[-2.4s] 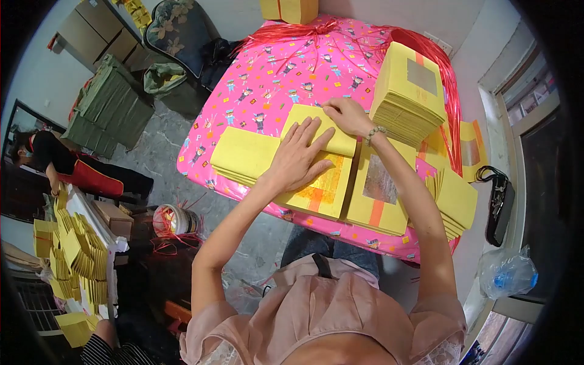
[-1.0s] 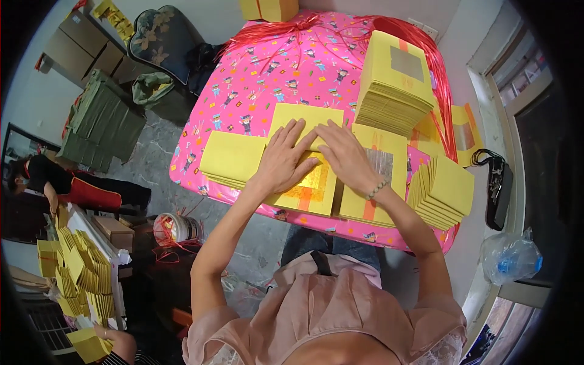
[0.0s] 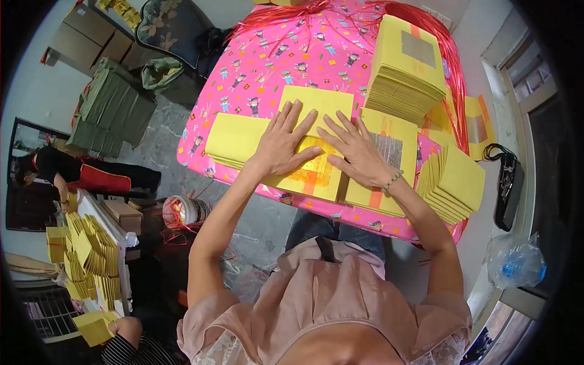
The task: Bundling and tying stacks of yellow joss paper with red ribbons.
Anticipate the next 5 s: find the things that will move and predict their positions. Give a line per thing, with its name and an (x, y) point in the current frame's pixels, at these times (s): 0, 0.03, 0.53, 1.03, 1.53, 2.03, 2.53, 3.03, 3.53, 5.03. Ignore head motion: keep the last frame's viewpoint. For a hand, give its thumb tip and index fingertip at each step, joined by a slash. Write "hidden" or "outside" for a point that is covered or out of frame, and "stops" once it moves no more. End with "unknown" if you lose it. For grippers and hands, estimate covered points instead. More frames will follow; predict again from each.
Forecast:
folded yellow joss paper packet: (316, 112) (315, 113) (313, 108) (313, 126) (316, 138) (312, 176) (299, 157) (291, 166) (285, 173) (248, 138)
left hand: (319, 151)/(314, 112) (319, 150)/(315, 112) (286, 118)/(275, 97) (287, 138)/(274, 114) (288, 155)/(277, 128) (297, 180)/(299, 154) (285, 166)/(282, 139) (278, 171)/(276, 149) (267, 174)/(266, 154) (230, 126)/(221, 116)
right hand: (328, 159)/(320, 131) (328, 158)/(320, 131) (332, 132)/(330, 119) (338, 159)/(338, 139) (354, 143)/(352, 131) (335, 154)/(334, 148) (322, 164)/(318, 159) (323, 149)/(321, 155) (306, 181)/(302, 175) (270, 124)/(275, 113)

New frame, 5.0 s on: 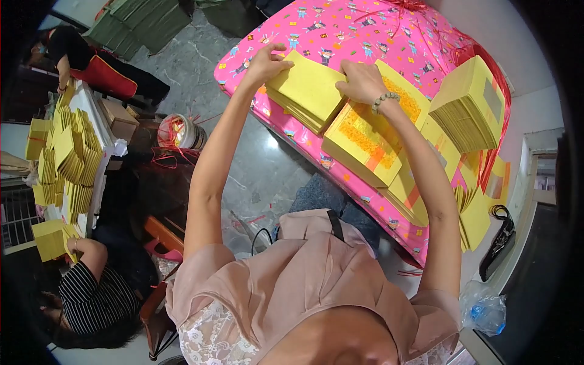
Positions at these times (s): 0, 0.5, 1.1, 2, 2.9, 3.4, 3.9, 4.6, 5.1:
folded yellow joss paper packet: (308, 84) (307, 87) (308, 91) (306, 86) (392, 133) (389, 141) (406, 128) (488, 188) (470, 206)
stack of folded yellow joss paper: (305, 93) (305, 93) (305, 93) (306, 94) (441, 136) (447, 139) (498, 175) (500, 214) (480, 222)
left hand: (292, 64)/(284, 50) (295, 69)/(290, 54) (295, 71)/(287, 52) (299, 84)/(295, 82) (384, 129)/(377, 78) (395, 131)/(372, 76) (397, 120)/(393, 83) (504, 193)/(493, 183) (481, 210)/(467, 207)
right hand: (340, 83)/(349, 75) (342, 94)/(350, 86) (315, 106)/(329, 89) (318, 102)/(328, 86) (408, 127)/(439, 95) (405, 140)/(433, 107) (437, 148)/(463, 128) (454, 230)/(465, 229) (440, 230)/(452, 227)

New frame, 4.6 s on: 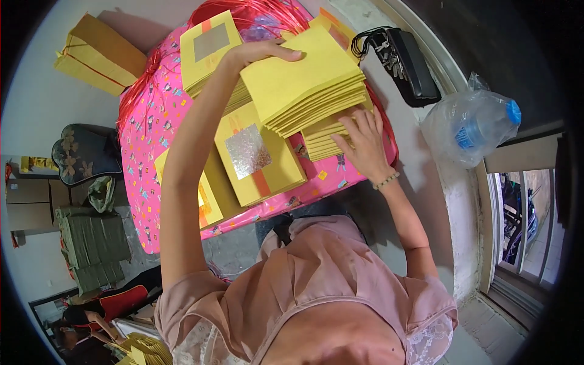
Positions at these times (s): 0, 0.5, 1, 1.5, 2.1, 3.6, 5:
folded yellow joss paper packet: (299, 73) (329, 93) (331, 98) (331, 99) (330, 106) (332, 112) (334, 111)
stack of folded yellow joss paper: (304, 84) (332, 103) (334, 107) (334, 108) (331, 114) stops
stack of folded yellow joss paper: (328, 135) (328, 135) (328, 135) (328, 135) (339, 142) (342, 148) (349, 149)
left hand: (303, 54)/(305, 58) (335, 83)/(336, 93) (341, 89)/(335, 98) (342, 94)/(334, 99) (337, 97)/(331, 105) (337, 101)/(333, 108) (341, 102)/(334, 88)
right hand: (336, 136)/(343, 117) (338, 146)/(342, 129) (341, 147)/(349, 131) (347, 159)/(368, 145) (346, 141)/(369, 143) (325, 154)/(369, 144) (369, 141)/(387, 128)

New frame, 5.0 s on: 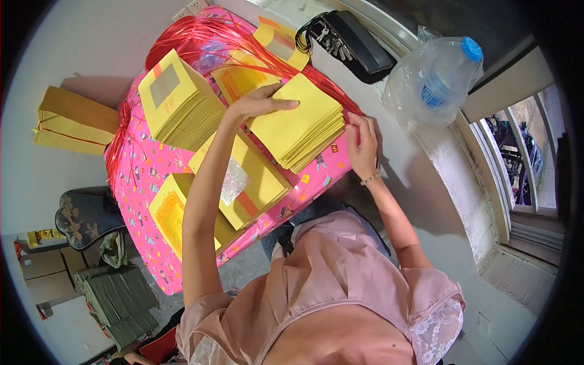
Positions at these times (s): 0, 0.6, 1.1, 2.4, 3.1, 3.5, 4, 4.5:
stack of folded yellow joss paper: (313, 148) (306, 161) stops
red ribbon strand: hidden (348, 95) (305, 58) (295, 120) (293, 112) (292, 112) (302, 120) (298, 120)
left hand: (299, 104)/(292, 91) (300, 107)/(291, 79) (301, 108)/(292, 82) (301, 108)/(299, 88) (285, 89)/(278, 94) (276, 89)/(274, 101) (273, 88)/(271, 94) (272, 87)/(268, 93)
right hand: (341, 132)/(354, 112) (350, 99)/(355, 101) (310, 56)/(307, 56) (301, 130)/(316, 121) (305, 128)/(305, 123) (308, 128)/(310, 125) (333, 151)/(336, 152) (330, 156)/(331, 159)

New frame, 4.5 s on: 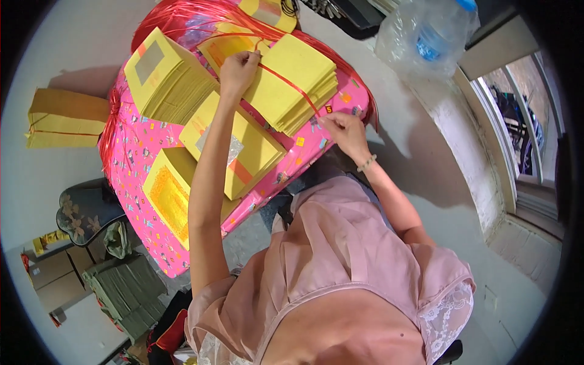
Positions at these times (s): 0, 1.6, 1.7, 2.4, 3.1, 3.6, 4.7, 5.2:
folded yellow joss paper packet: (287, 79) (284, 83) (284, 83) (287, 85) (288, 87) (289, 95) (274, 70) (280, 76)
stack of folded yellow joss paper: (291, 86) (288, 89) (288, 88) (290, 90) (291, 91) (290, 97) (281, 70) (283, 77)
stack of folded yellow joss paper: (308, 110) (308, 114) (307, 114) (308, 119) (308, 120) hidden (309, 63) (310, 97)
red ribbon strand: (289, 83) (288, 88) (287, 88) (289, 91) (289, 92) (288, 98) (301, 20) (294, 25)
left hand: (259, 52)/(256, 59) (268, 62)/(275, 65) (269, 62)/(275, 65) (268, 65)/(276, 68) (272, 70)/(279, 73) (270, 74)/(278, 77) (237, 47)/(253, 45) (250, 55)/(261, 56)
right hand: (325, 118)/(326, 122) (321, 115)/(324, 114) (321, 115)/(324, 114) (321, 115)/(322, 115) (321, 117)/(322, 116) (323, 117)/(321, 114) (296, 28)/(304, 33) (293, 37)/(298, 40)

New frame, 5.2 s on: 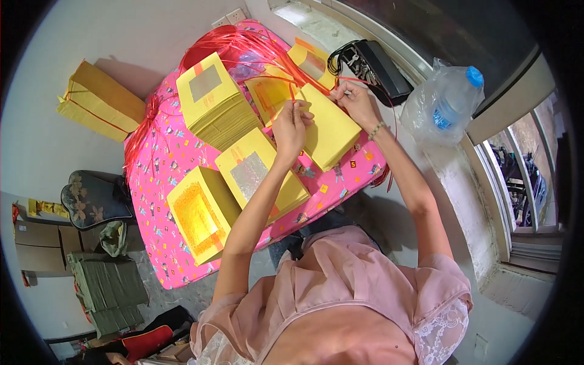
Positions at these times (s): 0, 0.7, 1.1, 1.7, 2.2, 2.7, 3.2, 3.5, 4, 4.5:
folded yellow joss paper packet: (322, 128) (322, 122) (322, 122) (322, 122) (322, 122) (322, 122) (322, 122) (322, 121) (316, 128) (322, 157)
stack of folded yellow joss paper: (324, 130) (323, 128) (323, 128) (323, 128) (323, 128) (323, 128) (323, 128) (322, 126) (324, 116) (327, 143)
stack of folded yellow joss paper: (340, 151) (335, 156) (335, 156) (335, 156) (335, 156) (335, 156) (335, 156) (333, 158) (339, 107) (335, 118)
red ribbon strand: (337, 84) (315, 110) (325, 101) (324, 108) (321, 112) (316, 117) (311, 119) (310, 120) (297, 144) (324, 137)
left hand: (297, 103)/(305, 106) (328, 107)/(322, 100) (326, 101)/(330, 102) (311, 120)/(314, 113) (304, 124)/(307, 119) (301, 113)/(300, 111) (288, 87)/(283, 91) (293, 98)/(296, 102) (274, 104)/(283, 106) (289, 120)/(295, 121)
right hand: (334, 95)/(337, 98) (326, 101)/(326, 97) (326, 93)/(325, 96) (342, 90)/(349, 95) (351, 95)/(355, 98) (372, 155)/(368, 156) (346, 157)/(344, 161) (345, 157)/(343, 160) (364, 142)/(365, 144) (373, 139)/(370, 138)

